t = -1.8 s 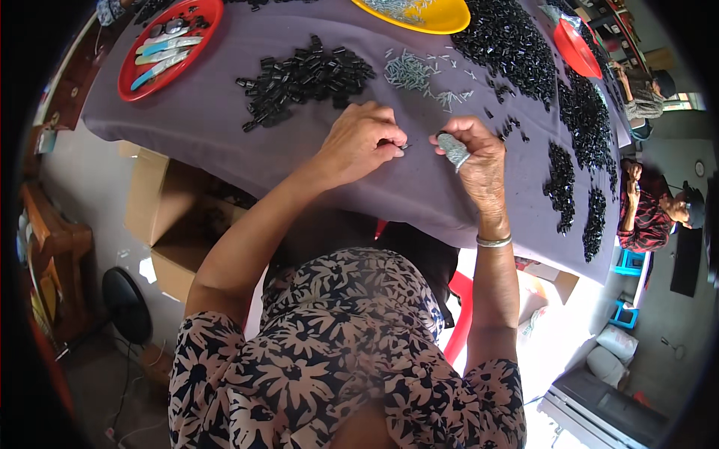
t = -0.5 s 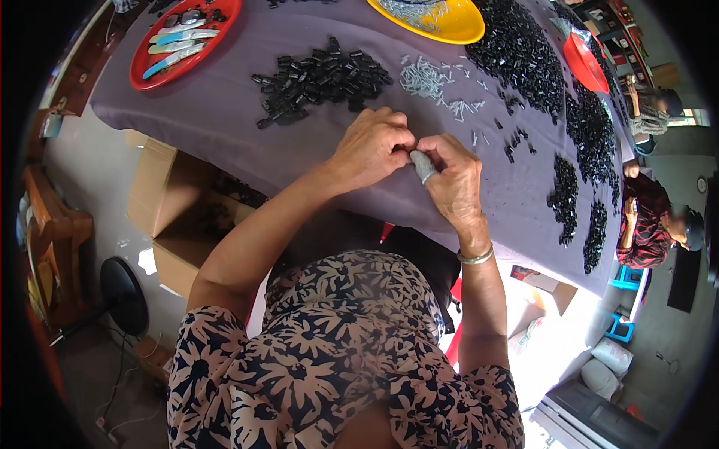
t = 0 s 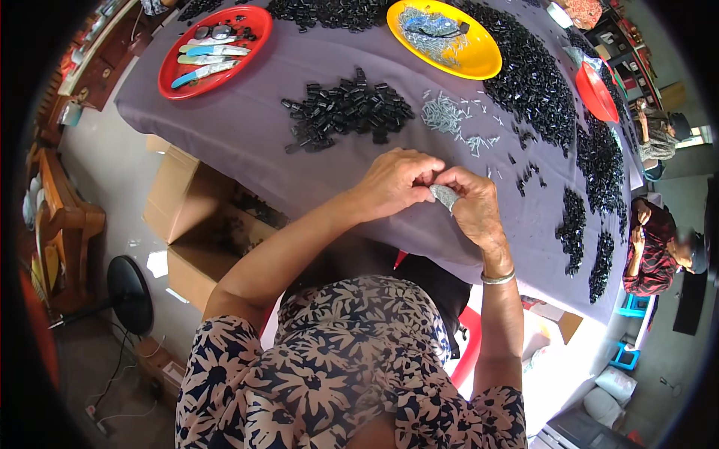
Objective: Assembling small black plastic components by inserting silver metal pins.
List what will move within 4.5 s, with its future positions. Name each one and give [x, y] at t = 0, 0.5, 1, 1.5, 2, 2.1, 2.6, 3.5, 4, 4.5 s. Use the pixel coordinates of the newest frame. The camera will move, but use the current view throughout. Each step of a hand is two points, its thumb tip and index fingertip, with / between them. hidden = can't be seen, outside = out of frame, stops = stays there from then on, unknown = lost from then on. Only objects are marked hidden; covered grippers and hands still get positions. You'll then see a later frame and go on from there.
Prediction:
left hand: [427, 197]/[439, 169] [429, 205]/[439, 167] [432, 207]/[442, 182] [374, 138]/[371, 114] [388, 203]/[390, 198] [385, 203]/[389, 198] [381, 204]/[388, 198] [376, 204]/[383, 201] [381, 193]/[389, 190] [397, 194]/[399, 188]
right hand: [434, 190]/[433, 184] [421, 198]/[427, 199] [419, 201]/[418, 197] [452, 306]/[455, 305] [463, 240]/[465, 226] [462, 235]/[464, 221] [461, 214]/[460, 203] [474, 206]/[470, 197] [476, 266]/[472, 258] [510, 306]/[507, 305]

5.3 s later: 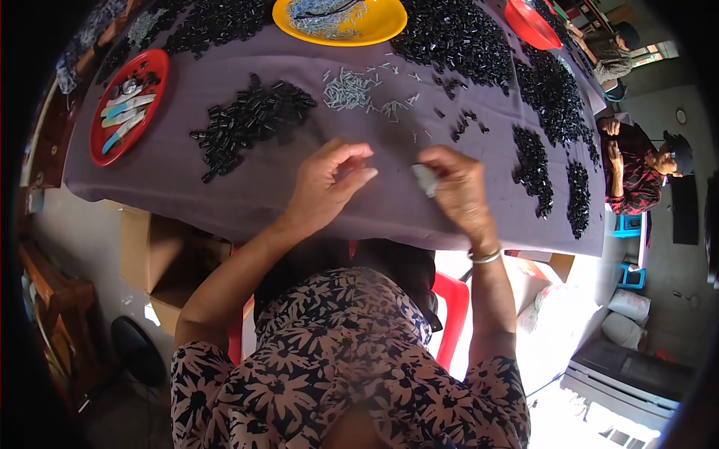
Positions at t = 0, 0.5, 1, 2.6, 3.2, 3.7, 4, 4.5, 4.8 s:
left hand: [371, 172]/[369, 154] [369, 185]/[371, 168] [363, 182]/[366, 171] [367, 181]/[362, 174] [359, 181]/[357, 174] [366, 180]/[363, 173] [365, 180]/[362, 173] [356, 181]/[353, 174] [355, 179]/[354, 169]
right hand: [424, 170]/[424, 157] [378, 181]/[372, 169] [435, 133]/[435, 123] [374, 168]/[375, 160] [368, 173]/[371, 167] [387, 169]/[382, 157] [374, 171]/[372, 160] [367, 173]/[367, 164] [364, 174]/[365, 165]

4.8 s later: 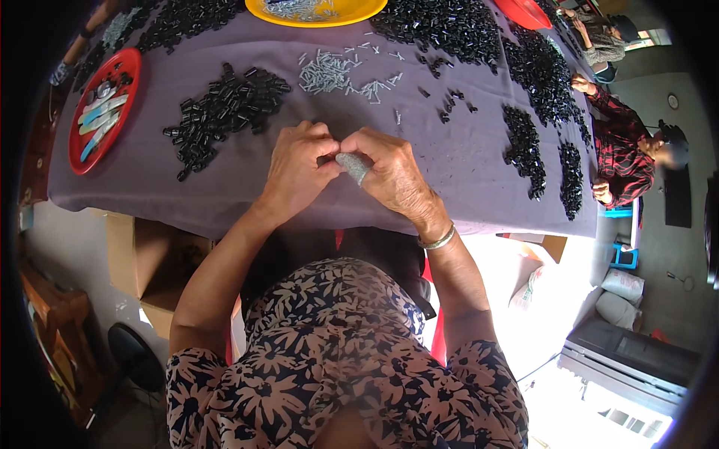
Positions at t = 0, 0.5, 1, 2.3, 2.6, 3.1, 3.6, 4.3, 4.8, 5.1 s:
small black plastic component: [340, 160] [346, 163] [346, 161] [354, 157] [354, 154] [350, 160] hidden hidden hidden [286, 130]
left hand: [337, 165]/[335, 155] [341, 168]/[342, 159] [341, 165]/[342, 157] [351, 167]/[349, 159] [352, 162]/[350, 155] [352, 169]/[347, 165] [352, 169]/[350, 161] [353, 172]/[348, 164] [343, 175]/[342, 171] [293, 139]/[289, 129]
right hand: [346, 160]/[347, 150] [456, 132]/[456, 126] [485, 117]/[475, 100] [376, 159]/[361, 148] [379, 150]/[360, 141] [362, 162]/[361, 157] [361, 160]/[363, 155] [348, 167]/[354, 161] [341, 174]/[352, 169] [401, 164]/[400, 160]

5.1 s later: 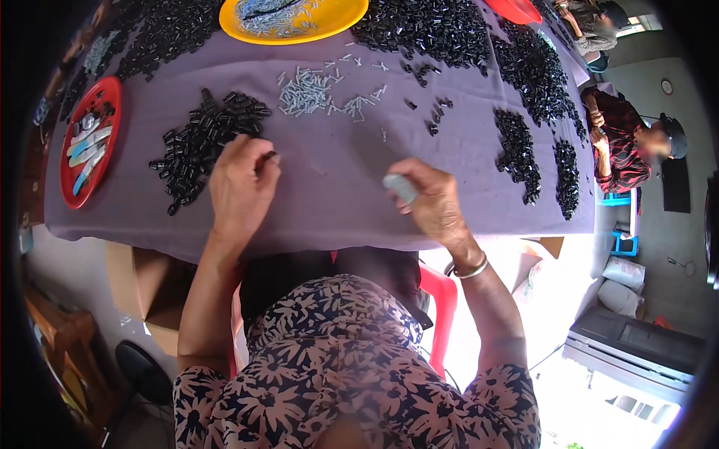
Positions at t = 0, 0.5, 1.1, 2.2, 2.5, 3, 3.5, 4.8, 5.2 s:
left hand: [279, 163]/[274, 154] [321, 187]/[323, 166] [339, 200]/[339, 180] [326, 182]/[332, 167] [324, 180]/[328, 169] [328, 175]/[324, 141] [324, 175]/[321, 137] [322, 186]/[326, 160] [321, 187]/[325, 162]
right hand: [390, 181]/[389, 176] [433, 131]/[440, 124] [352, 195]/[348, 186] [392, 116]/[392, 117] [404, 113]/[406, 109] [334, 169]/[333, 160] [331, 168]/[329, 160] [459, 107]/[454, 93] [516, 151]/[521, 146]

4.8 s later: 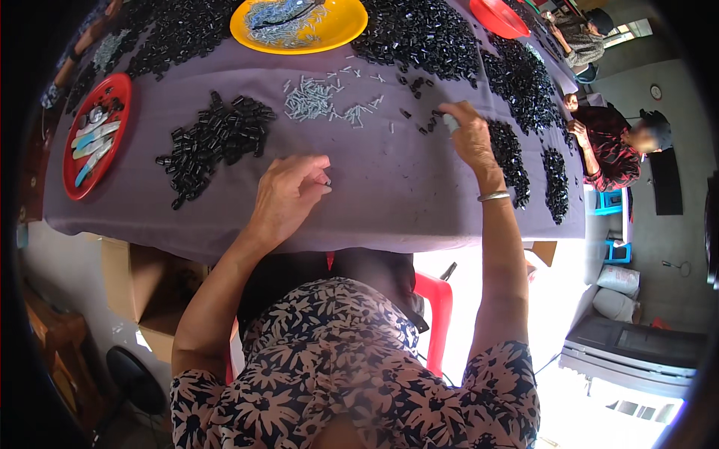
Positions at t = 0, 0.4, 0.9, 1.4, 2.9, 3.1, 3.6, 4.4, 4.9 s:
left hand: [321, 188]/[325, 163] [320, 189]/[325, 164] [319, 187]/[323, 165] [318, 187]/[324, 166] [327, 184]/[332, 157] [328, 185]/[334, 156] [332, 190]/[335, 154] [326, 194]/[334, 165] [268, 149]/[259, 130]
right hand: [451, 116]/[446, 103] [506, 159]/[511, 153] [478, 141]/[478, 122] [485, 150]/[477, 143] [345, 181]/[333, 172] [343, 183]/[331, 174] [338, 184]/[336, 176] [326, 196]/[337, 197] [444, 136]/[441, 127]

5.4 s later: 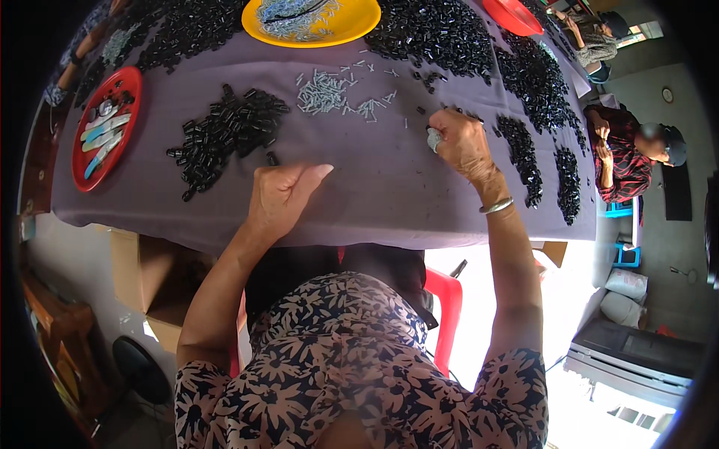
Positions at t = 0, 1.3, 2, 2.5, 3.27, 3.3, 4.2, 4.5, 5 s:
left hand: [325, 170]/[304, 188] [345, 191]/[350, 166] [360, 192]/[357, 184] [358, 191]/[355, 184] [361, 189]/[359, 182] [361, 189]/[358, 182] [348, 189]/[356, 180] [347, 187]/[352, 180] [354, 191]/[353, 185]
right hand: [437, 127]/[436, 122] [416, 139]/[405, 125] [378, 159]/[381, 158] [373, 186]/[369, 178] [373, 181]/[367, 157] [373, 181]/[365, 157] [363, 184]/[353, 160] [412, 166]/[411, 145] [471, 141]/[461, 130]

